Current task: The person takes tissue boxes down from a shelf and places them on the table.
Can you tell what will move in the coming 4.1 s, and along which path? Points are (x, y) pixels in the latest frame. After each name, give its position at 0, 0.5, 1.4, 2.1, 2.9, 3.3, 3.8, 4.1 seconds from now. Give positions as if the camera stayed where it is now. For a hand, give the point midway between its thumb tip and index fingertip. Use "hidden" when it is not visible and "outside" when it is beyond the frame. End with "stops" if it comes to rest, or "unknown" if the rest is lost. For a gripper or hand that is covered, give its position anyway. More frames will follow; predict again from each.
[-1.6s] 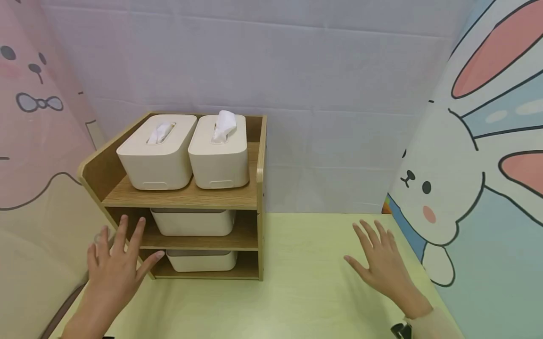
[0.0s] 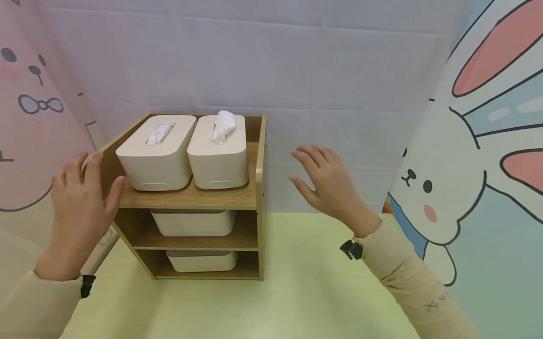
cream tissue box: (219, 152) (219, 152) (218, 151) (217, 151) (218, 151) (218, 151) (217, 140) (221, 125)
right hand: (290, 165) (258, 148) (223, 155) (217, 159) (218, 159) (220, 158) (220, 148) (223, 135)

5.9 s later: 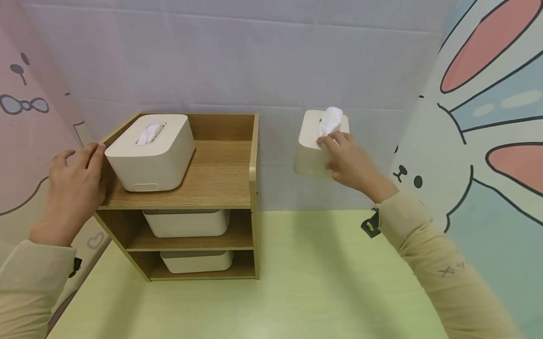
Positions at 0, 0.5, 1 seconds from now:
cream tissue box: (322, 143) (335, 170) (348, 198)
right hand: (323, 153) (336, 182) (348, 208)

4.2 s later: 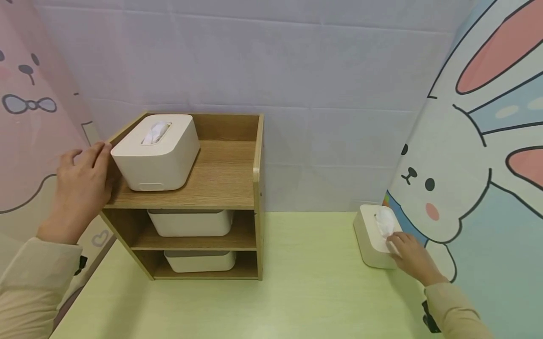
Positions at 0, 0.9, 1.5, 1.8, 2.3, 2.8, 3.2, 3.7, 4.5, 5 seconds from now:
right hand: (387, 248) (363, 209) (333, 188) (315, 177) (279, 163) (241, 156) (214, 159) (182, 163) (151, 163) (148, 163)

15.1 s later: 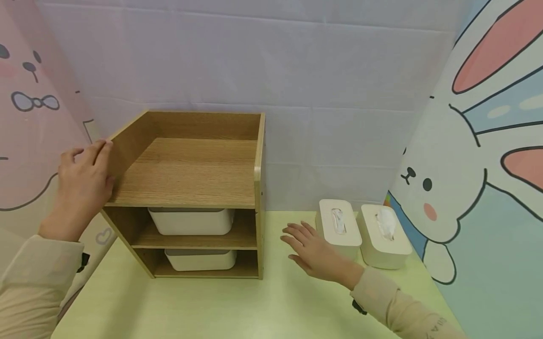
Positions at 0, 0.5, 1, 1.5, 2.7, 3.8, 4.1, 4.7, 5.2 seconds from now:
cream tissue box: (192, 220) (192, 220) (192, 220) (192, 220) (191, 221) (190, 230) stops
right hand: (284, 247) (264, 266) (240, 270) (221, 250) (210, 216) (197, 236) (202, 236) (206, 233) (207, 236)

